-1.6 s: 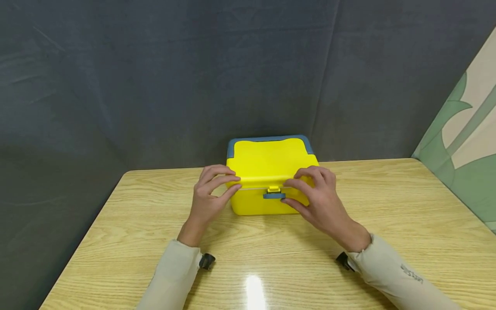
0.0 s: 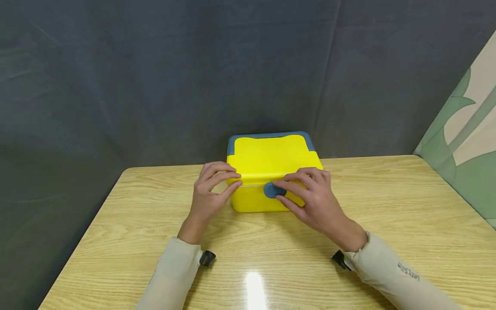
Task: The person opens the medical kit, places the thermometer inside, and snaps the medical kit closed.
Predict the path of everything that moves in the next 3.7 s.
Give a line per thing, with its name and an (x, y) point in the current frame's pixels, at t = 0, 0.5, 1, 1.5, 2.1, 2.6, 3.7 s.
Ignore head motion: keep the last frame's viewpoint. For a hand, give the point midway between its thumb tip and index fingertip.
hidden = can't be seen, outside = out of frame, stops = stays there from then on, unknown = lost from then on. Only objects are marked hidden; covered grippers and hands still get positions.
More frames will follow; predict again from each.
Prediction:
right hand: (282, 193) (281, 194) (282, 195) (282, 194) (283, 193) (284, 194) (299, 180)

